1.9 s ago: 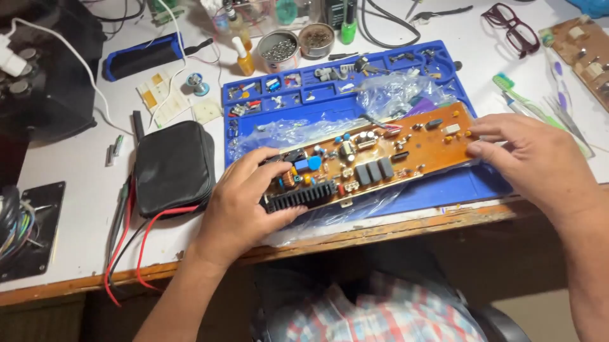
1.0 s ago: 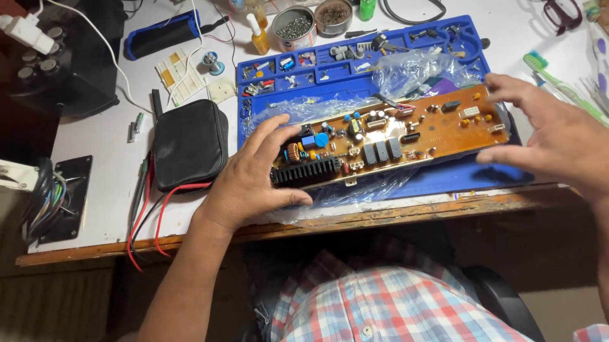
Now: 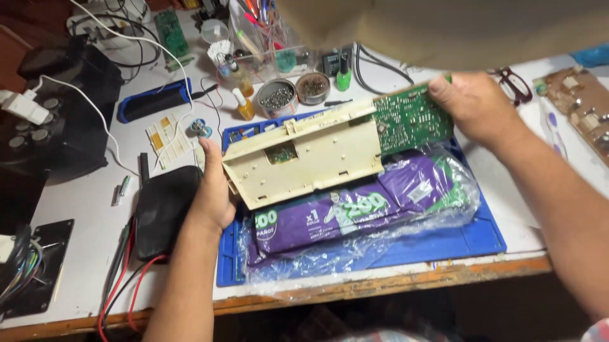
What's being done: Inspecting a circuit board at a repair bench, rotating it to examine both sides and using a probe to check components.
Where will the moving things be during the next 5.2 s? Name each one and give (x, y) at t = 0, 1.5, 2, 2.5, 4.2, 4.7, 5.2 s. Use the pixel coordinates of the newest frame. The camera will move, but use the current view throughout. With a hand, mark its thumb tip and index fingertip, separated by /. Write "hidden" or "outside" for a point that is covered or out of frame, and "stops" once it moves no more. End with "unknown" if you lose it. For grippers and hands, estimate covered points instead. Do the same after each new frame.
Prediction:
long circuit board with cream plastic housing: (338, 144) (339, 145) (341, 145) (341, 145) (329, 146) (323, 165) (323, 165)
purple packet in clear plastic wrap: (357, 209) (357, 209) (357, 209) (357, 209) (357, 209) (352, 206) (348, 237)
left hand: (202, 140)/(261, 137) (234, 133)/(261, 145) (237, 133)/(263, 147) (235, 133)/(262, 148) (241, 149)/(245, 145) (297, 250)/(283, 212) (281, 271)/(268, 272)
right hand: (429, 79)/(439, 114) (440, 69)/(414, 123) stops

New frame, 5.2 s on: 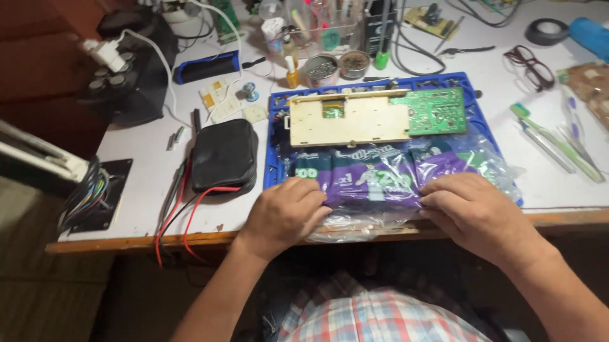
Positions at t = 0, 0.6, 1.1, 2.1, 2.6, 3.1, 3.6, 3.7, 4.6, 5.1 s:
left hand: (328, 203)/(318, 201) (330, 204)/(329, 168) (337, 135)/(328, 79) (328, 128)/(316, 98) stops
right hand: (424, 209)/(427, 202) (499, 185)/(492, 152) (460, 127)/(450, 78) (455, 140)/(451, 92) (446, 129)/(447, 84) (446, 123)/(450, 90) (443, 117)/(450, 95) (442, 116)/(449, 95) (447, 110)/(448, 95) (451, 110)/(449, 94)

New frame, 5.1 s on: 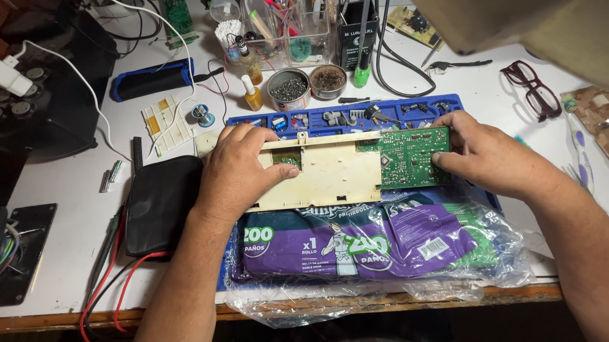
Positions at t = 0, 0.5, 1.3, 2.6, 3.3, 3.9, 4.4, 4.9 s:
long circuit board with cream plastic housing: (343, 168) (343, 168) (342, 168) (363, 242) (362, 184) (349, 161) stops
left hand: (295, 173)/(275, 141) (295, 173)/(274, 142) (295, 173)/(275, 142) (281, 274)/(283, 281) (279, 196)/(274, 171) (293, 145)/(278, 136) (286, 145)/(277, 127) (287, 146)/(278, 127)
right hand: (437, 156)/(435, 133) (440, 160)/(433, 134) (427, 166)/(433, 135) (480, 242)/(458, 198) (461, 188)/(431, 173) (436, 160)/(433, 126) (427, 159)/(434, 136) (423, 167)/(430, 131)

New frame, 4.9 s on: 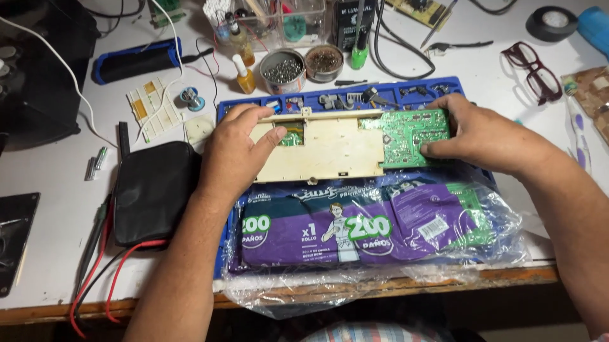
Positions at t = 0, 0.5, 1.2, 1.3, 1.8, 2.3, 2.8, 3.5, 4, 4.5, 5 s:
long circuit board with cream plastic housing: (344, 145) (346, 144) (347, 141) (347, 139) (341, 134) (344, 126) (344, 118) (341, 141) (356, 159) (351, 166) (352, 165)
left hand: (282, 130)/(271, 109) (282, 128)/(272, 109) (274, 188)/(274, 111) (271, 197)/(274, 113) (259, 166)/(250, 132) (258, 135)/(237, 112) (246, 108)/(231, 94) (262, 144)/(245, 135) (260, 196)/(252, 195) (258, 195)/(261, 185) (247, 154)/(248, 130)
right hand: (422, 150)/(429, 113) (425, 146)/(427, 109) (437, 137)/(428, 101) (437, 130)/(426, 97) (437, 125)/(418, 113) (455, 80)/(420, 126) (480, 62)/(413, 102) (455, 129)/(420, 134) (449, 172)/(421, 125) (446, 176)/(424, 121) (435, 159)/(429, 126)

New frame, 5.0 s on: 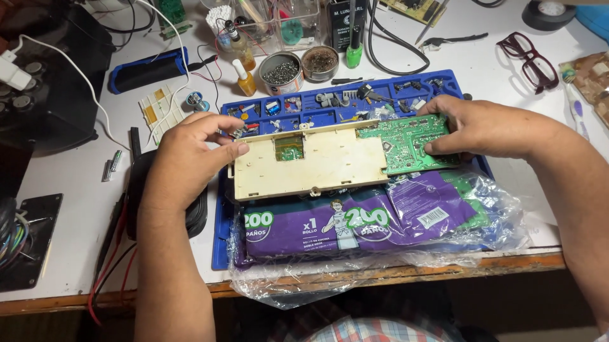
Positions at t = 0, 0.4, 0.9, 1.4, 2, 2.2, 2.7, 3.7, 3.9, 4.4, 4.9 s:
left hand: (245, 150)/(245, 127) (253, 158)/(257, 134) (254, 154)/(261, 136) (251, 148)/(258, 134) stops
right hand: (426, 149)/(421, 119) (422, 152)/(422, 120) (424, 150)/(421, 121) (432, 155)/(422, 123) (429, 160)/(425, 121) (420, 161)/(430, 120) (413, 160)/(435, 117) (426, 160)/(428, 119) (427, 159)/(429, 118) (426, 156)/(430, 118) (420, 158)/(429, 123)

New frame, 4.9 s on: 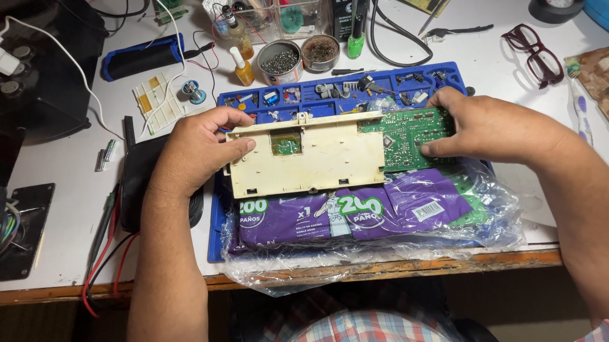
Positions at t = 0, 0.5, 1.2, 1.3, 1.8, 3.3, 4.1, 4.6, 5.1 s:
left hand: (253, 145)/(253, 127) (252, 145)/(254, 128) (251, 145)/(254, 127) (252, 145)/(254, 127) (251, 146)/(255, 130) (241, 104)/(225, 134) (235, 105)/(218, 136) (245, 111)/(231, 132) (264, 121)/(257, 117)
right hand: (423, 152)/(432, 116) (424, 156)/(432, 114) (420, 155)/(433, 112) (419, 156)/(434, 112) (426, 147)/(426, 111) (449, 66)/(459, 81) (446, 70)/(463, 96) (473, 67)/(455, 61) (475, 57)/(460, 59)

